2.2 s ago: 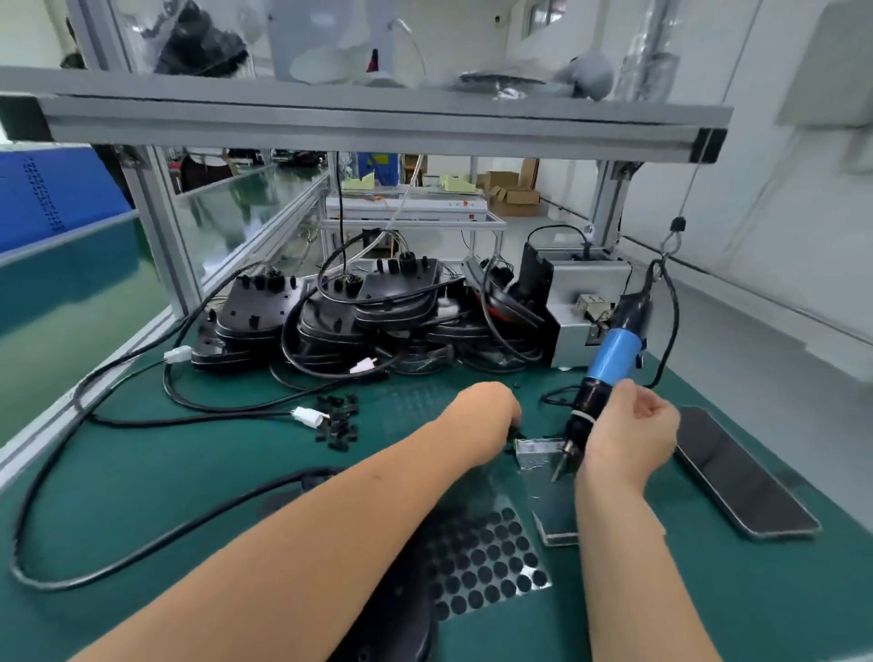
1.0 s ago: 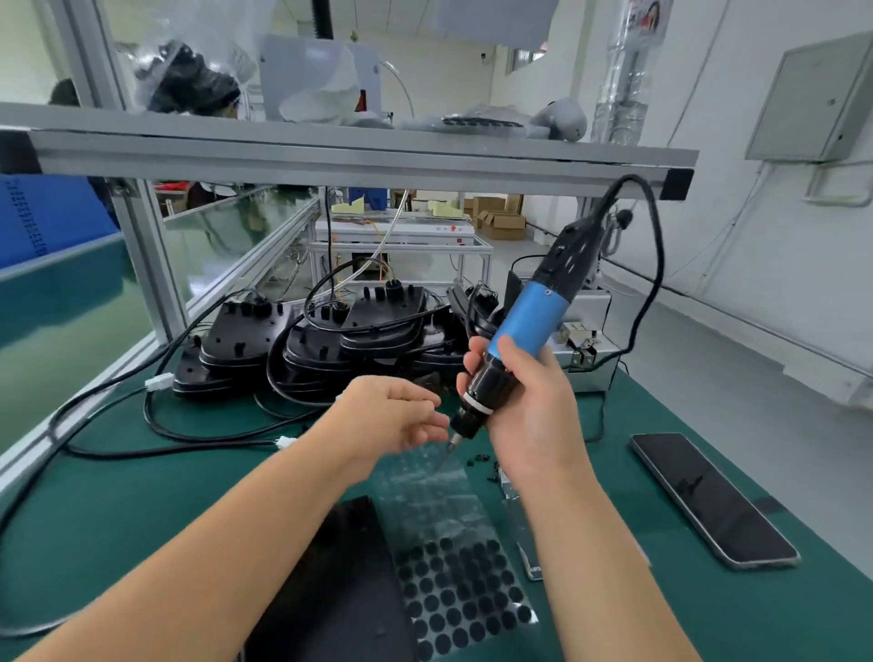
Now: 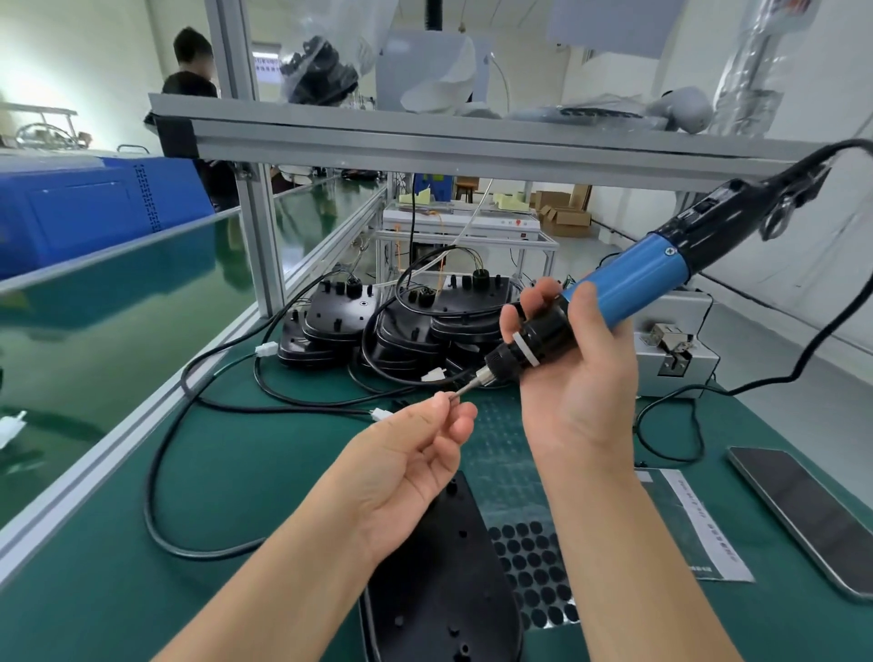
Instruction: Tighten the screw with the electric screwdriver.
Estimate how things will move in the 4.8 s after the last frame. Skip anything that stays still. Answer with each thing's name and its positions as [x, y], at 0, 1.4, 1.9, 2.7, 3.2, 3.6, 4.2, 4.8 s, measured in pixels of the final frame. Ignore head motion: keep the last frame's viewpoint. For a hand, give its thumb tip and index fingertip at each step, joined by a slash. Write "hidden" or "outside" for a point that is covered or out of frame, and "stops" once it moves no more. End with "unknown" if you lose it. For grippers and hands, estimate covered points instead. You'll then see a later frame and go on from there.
blue and black electric screwdriver: [629, 281] [493, 331] [467, 332] [411, 334] [421, 331] [415, 336] [402, 335] [452, 335]
small black screw: [452, 397] [418, 496] [406, 482] [371, 479] [379, 481] [378, 484] [376, 484] [390, 484]
left hand: [451, 402]/[468, 404] [397, 465]/[395, 482] [404, 470]/[389, 489] [405, 468]/[390, 489] [404, 469]/[388, 490] [403, 469]/[389, 492] [401, 471]/[391, 491] [413, 504]/[418, 471]
right hand: [570, 285]/[570, 276] [518, 307]/[488, 306] unknown

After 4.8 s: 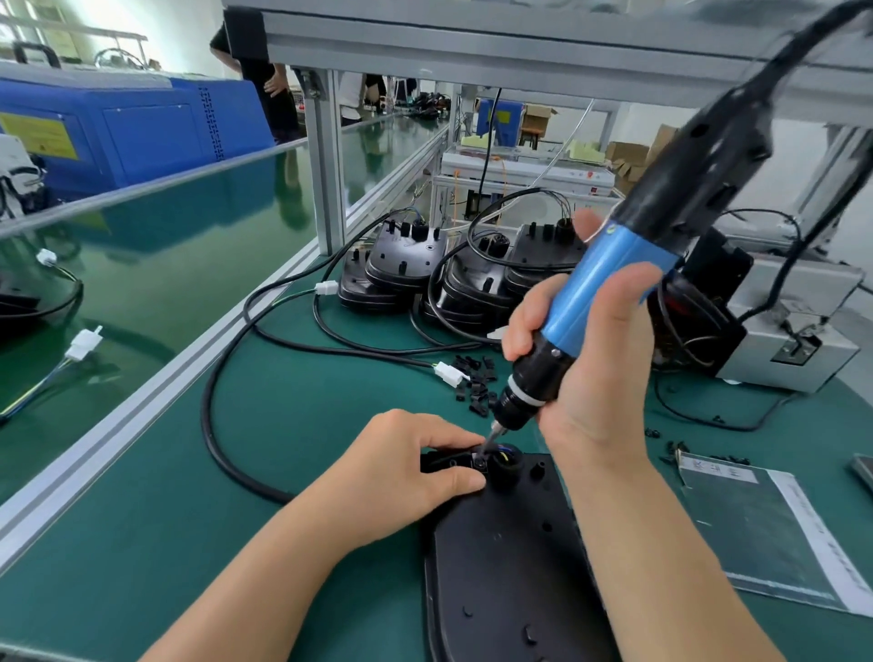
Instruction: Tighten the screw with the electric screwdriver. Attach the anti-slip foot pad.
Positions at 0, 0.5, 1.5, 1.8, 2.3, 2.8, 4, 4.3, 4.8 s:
blue and black electric screwdriver: [603, 284] [583, 282] [708, 264] [869, 325] [806, 369] [836, 388] stops
clear sheet of black foot pads: [608, 519] [608, 519] [608, 519] [608, 519] [660, 534] [650, 530] [632, 525] [637, 525] [592, 459]
round black foot pad: hidden hidden hidden hidden hidden hidden [634, 515] [649, 496] [524, 501]
left hand: [486, 473]/[493, 439] [485, 472]/[490, 436] [479, 472]/[492, 435] [464, 451]/[477, 406] [646, 576]/[572, 485] [644, 564]/[596, 496] [631, 521]/[598, 496] [636, 537]/[591, 477] [479, 395]/[491, 393]
right hand: [648, 249]/[563, 212] [599, 252]/[542, 213] [741, 222]/[661, 200] outside/[829, 309] [805, 366]/[802, 376] [627, 522]/[615, 501] [624, 517]/[641, 513] [651, 492]/[654, 505] [515, 492]/[515, 496]

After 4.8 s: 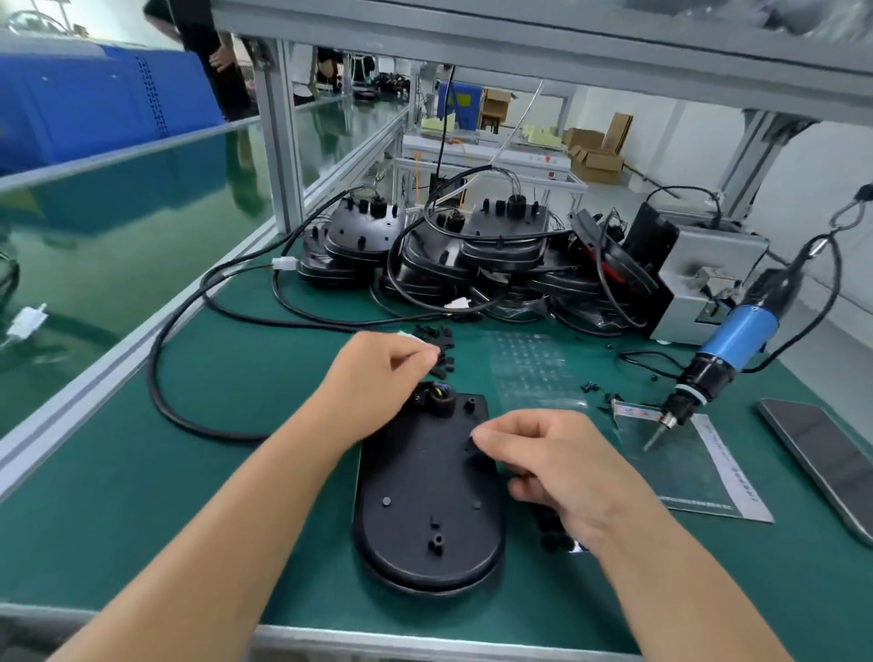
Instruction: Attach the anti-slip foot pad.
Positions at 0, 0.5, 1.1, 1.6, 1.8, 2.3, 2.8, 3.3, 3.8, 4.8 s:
black oval mouse housing with cable: [430, 489] [430, 489] [430, 489] [430, 489] [430, 489] [430, 489] [430, 489] [430, 489] [435, 498] [348, 424]
left hand: [433, 353]/[445, 352] [436, 363]/[430, 390] [436, 364]/[431, 384] [434, 362]/[436, 384] [433, 364]/[429, 392] [436, 364]/[420, 396] [415, 341]/[418, 356] [125, 372]/[119, 370] [430, 380]/[456, 388] [318, 403]/[295, 374]
right hand: [465, 434]/[464, 436] [462, 437]/[459, 443] [463, 438]/[460, 446] [466, 439]/[463, 448] [466, 440]/[463, 448] [469, 433]/[481, 426] [457, 436]/[478, 423] [463, 437]/[479, 430] [494, 334]/[460, 369] [408, 360]/[405, 329]

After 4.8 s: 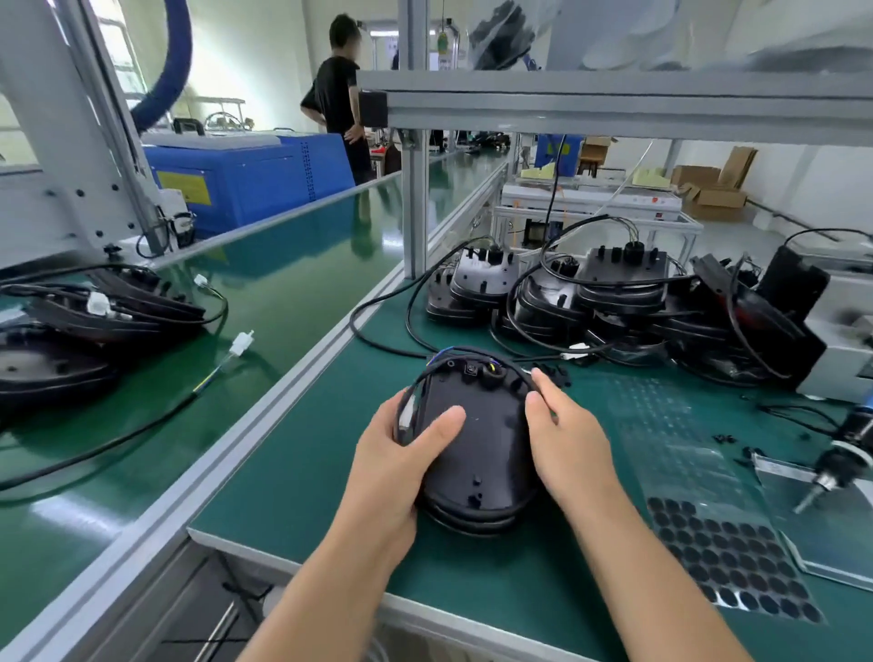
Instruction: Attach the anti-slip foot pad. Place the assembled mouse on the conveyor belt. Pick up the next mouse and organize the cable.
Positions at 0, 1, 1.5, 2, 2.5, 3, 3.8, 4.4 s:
black oval mouse housing with cable: [473, 444] [202, 273] [194, 270] [207, 280] stops
black oval mouse housing with cable: [484, 276] [484, 276] [484, 276] [484, 276] [484, 268] [460, 249] [567, 513] [576, 513]
left hand: [466, 417]/[437, 394] [200, 261]/[149, 256] [192, 251]/[157, 237] [336, 266]/[323, 273] [479, 264]/[439, 281] [449, 242]/[439, 256] [470, 300]/[491, 342] [590, 269]/[621, 294]
right hand: [533, 390]/[528, 362] [340, 353]/[325, 364] [340, 353]/[327, 367] [371, 355]/[353, 356] [543, 351]/[528, 344] [543, 354]/[528, 347] [587, 464]/[592, 502] [681, 255]/[618, 304]

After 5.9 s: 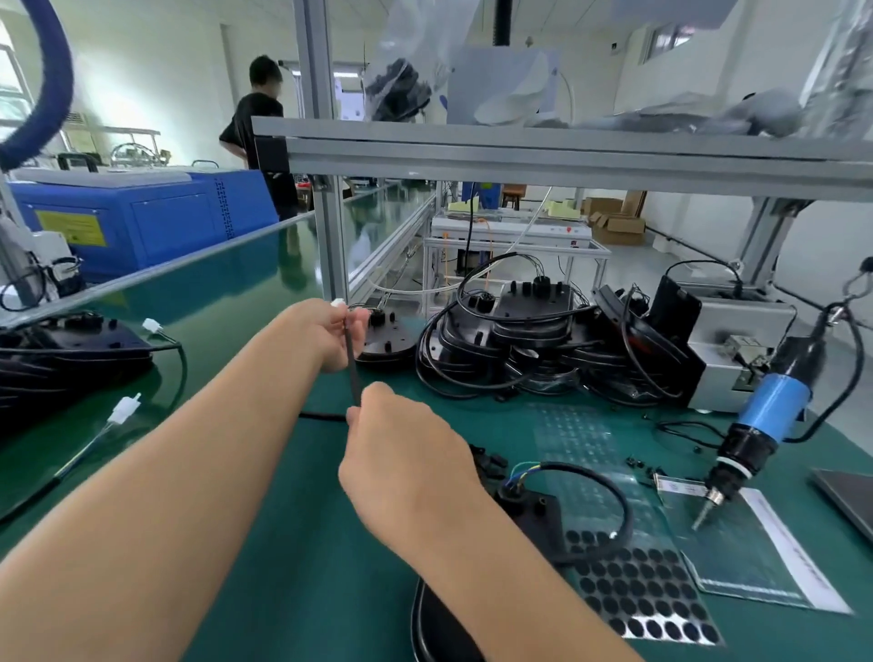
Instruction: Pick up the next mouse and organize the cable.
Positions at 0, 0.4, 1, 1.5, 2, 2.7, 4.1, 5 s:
black oval mouse housing with cable: [491, 580] [514, 556] [496, 587] [490, 568] [487, 573] [482, 579] [492, 584] [493, 589]
small black cable clamp: hidden hidden hidden hidden [469, 449] [474, 451] [484, 474] [482, 476]
right hand: [349, 413]/[364, 421] [345, 470]/[348, 469] [571, 452]/[528, 420] [529, 475]/[524, 461] [500, 478]/[481, 452] [495, 508]/[483, 470] [497, 477]/[481, 469] [495, 480]/[481, 468]

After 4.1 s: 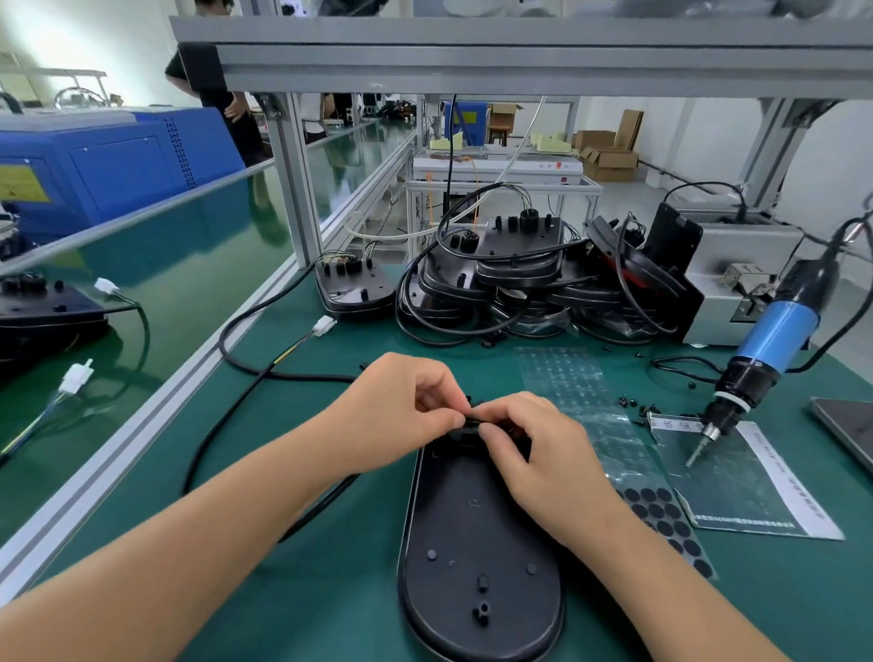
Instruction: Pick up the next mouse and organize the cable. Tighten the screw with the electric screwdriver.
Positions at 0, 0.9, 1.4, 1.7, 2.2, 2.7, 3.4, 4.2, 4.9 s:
blue and black electric screwdriver: [777, 336] [777, 336] [777, 336] [777, 336] [777, 336] [806, 330] [828, 312] [855, 304] [634, 255]
black oval mouse housing with cable: [479, 535] [480, 539] [475, 537] [502, 551] [508, 556] stops
small black cable clamp: [467, 424] [465, 427] [469, 428] [465, 437] [466, 433] hidden hidden hidden [469, 452]
small black screw: hidden hidden hidden hidden hidden hidden [636, 451] [637, 447] [489, 445]
left hand: [456, 419]/[466, 417] [453, 419]/[463, 398] [466, 421]/[470, 409] [458, 433]/[463, 428] [568, 356]/[570, 369] [643, 422]/[640, 410] [631, 462]/[634, 457] [635, 446]/[631, 425] [472, 434]/[469, 440]
right hand: [482, 427]/[464, 419] [480, 429]/[464, 419] [480, 426]/[467, 421] [473, 431]/[459, 427] [844, 339]/[845, 339] [797, 319]/[753, 331] [827, 302]/[756, 304] outside/[769, 320] [638, 237]/[579, 246]

